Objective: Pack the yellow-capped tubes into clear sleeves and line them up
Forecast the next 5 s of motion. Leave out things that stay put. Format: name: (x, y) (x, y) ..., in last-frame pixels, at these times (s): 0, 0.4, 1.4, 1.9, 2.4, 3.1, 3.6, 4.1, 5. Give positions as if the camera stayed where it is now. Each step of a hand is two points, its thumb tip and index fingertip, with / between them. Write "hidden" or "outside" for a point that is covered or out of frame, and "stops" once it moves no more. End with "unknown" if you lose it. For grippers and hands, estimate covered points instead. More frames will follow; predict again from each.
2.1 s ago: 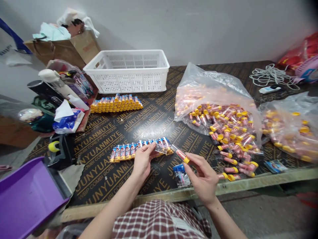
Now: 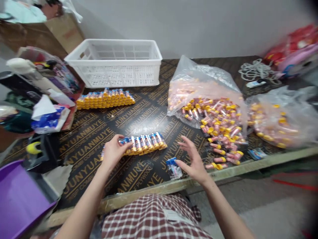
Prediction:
yellow-capped pink tube: hidden hidden (194, 154) (181, 150) (169, 156) (169, 166) (167, 166) (117, 146) hidden
clear sleeve with blue print: hidden hidden (172, 163) (158, 146) (162, 151) (168, 164) (166, 163) (117, 144) hidden
left hand: (131, 142)/(124, 138) (166, 164)/(167, 162) (169, 160)/(165, 161) (158, 145)/(156, 146) (157, 143)/(156, 146) (172, 163)/(172, 162) (171, 163)/(171, 163) (125, 143)/(117, 140) (168, 163)/(168, 166)
right hand: (179, 159)/(185, 138) (209, 145)/(206, 139) (192, 147)/(190, 139) (184, 157)/(185, 147) (174, 164)/(172, 157) (174, 176)/(170, 151) (172, 177)/(172, 150) (178, 160)/(182, 140) (198, 122)/(206, 116)

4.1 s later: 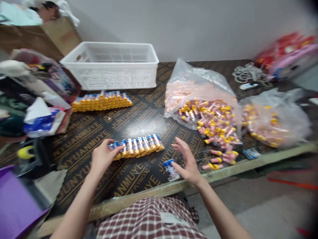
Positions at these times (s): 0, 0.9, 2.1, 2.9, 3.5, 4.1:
yellow-capped pink tube: hidden hidden (186, 143) (176, 150) (172, 152) (171, 153)
left hand: (122, 145)/(114, 142) (165, 165)/(165, 168) (166, 166)/(166, 167) (156, 150)/(155, 153) (150, 147)/(146, 147) (148, 144)/(150, 147)
right hand: (174, 161)/(178, 141) (194, 124)/(202, 118) (187, 144)/(186, 138) (183, 158)/(184, 150) (179, 163)/(179, 155) (176, 166)/(176, 158)

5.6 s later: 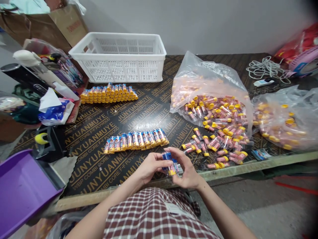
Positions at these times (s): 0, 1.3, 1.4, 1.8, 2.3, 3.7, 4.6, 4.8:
yellow-capped pink tube: (188, 145) (184, 141) (187, 140) (174, 146) (164, 151) (106, 142) hidden hidden
clear sleeve with blue print: hidden (156, 147) (157, 144) (158, 141) (157, 145) (108, 140) hidden hidden
left hand: (174, 164)/(174, 162) (157, 148)/(154, 136) (160, 144)/(157, 140) (154, 136)/(154, 138) (157, 139)/(155, 138) (122, 138)/(115, 136) (172, 161)/(170, 160) (170, 160)/(169, 161)
right hand: (175, 174)/(169, 150) (184, 143)/(180, 140) (185, 140)/(181, 133) (181, 156)/(181, 148) (173, 160)/(169, 153) (189, 139)/(192, 129) (188, 153)/(186, 150) (185, 153)/(183, 149)

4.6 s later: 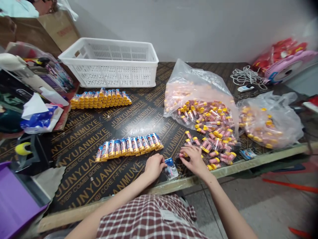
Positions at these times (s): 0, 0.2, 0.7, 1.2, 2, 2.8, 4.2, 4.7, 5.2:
yellow-capped pink tube: (184, 155) (179, 155) (180, 148) (171, 150) (163, 166) (159, 164) hidden hidden hidden
clear sleeve with blue print: (170, 167) (170, 166) (160, 150) (154, 144) (163, 163) (158, 162) hidden hidden hidden
left hand: (167, 165)/(165, 165) (165, 164)/(164, 166) (161, 153)/(155, 146) (150, 140)/(150, 143) (167, 161)/(166, 161) (161, 160)/(160, 160) unknown
right hand: (182, 156)/(180, 153) (179, 157)/(178, 153) (185, 157)/(183, 150) (177, 162)/(177, 153) (170, 175)/(165, 150) (165, 169)/(166, 143) (214, 138)/(212, 138) unknown

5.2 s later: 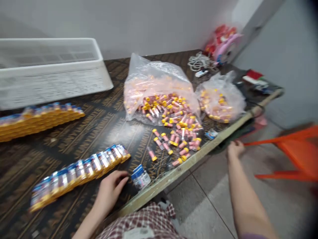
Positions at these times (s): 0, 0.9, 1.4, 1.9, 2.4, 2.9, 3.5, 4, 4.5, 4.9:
yellow-capped pink tube: (152, 154) (151, 153) (133, 157) (122, 165) (112, 181) (117, 185) (117, 182) (106, 155) hidden hidden
clear sleeve with blue print: hidden (139, 176) (108, 164) (102, 164) (105, 175) (115, 183) (114, 180) (103, 153) hidden hidden
large clear bag of tubes: (159, 93) (159, 93) (159, 93) (159, 93) (159, 93) (159, 93) (159, 93) (159, 93) (159, 93) (166, 96)
left hand: (129, 178)/(129, 177) (133, 178)/(131, 179) (107, 167)/(107, 161) (93, 162)/(100, 163) (103, 170)/(109, 164) (114, 180)/(119, 178) (115, 179)/(119, 176) (110, 150)/(103, 144) outside/(15, 188) (11, 206)/(27, 193)
right hand: (238, 136)/(241, 135) (153, 156)/(151, 152) (138, 167)/(138, 156) (131, 177)/(123, 170) (126, 183)/(114, 169) (128, 192)/(114, 167) (125, 191)/(114, 165) (125, 170)/(127, 144) (130, 157)/(128, 135) (131, 116)/(127, 116)

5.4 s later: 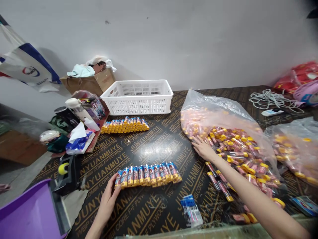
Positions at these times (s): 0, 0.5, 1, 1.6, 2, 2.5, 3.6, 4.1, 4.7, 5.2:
row of sleeved tubes: (148, 175) (148, 176) (142, 165) (162, 136) (166, 134) (173, 128) (167, 125) stops
left hand: (118, 184)/(118, 174) (131, 190)/(124, 171) (132, 179)/(124, 167) (154, 147)/(147, 136) (158, 143)/(151, 132) (166, 134)/(160, 123) (156, 157)/(155, 153) (158, 166)/(156, 160) stops
right hand: (194, 147)/(190, 144) (170, 191)/(171, 164) (162, 166)/(158, 150) (173, 136)/(172, 126) (177, 135)/(176, 125) (184, 130)/(184, 121) (221, 130)/(219, 125) unknown

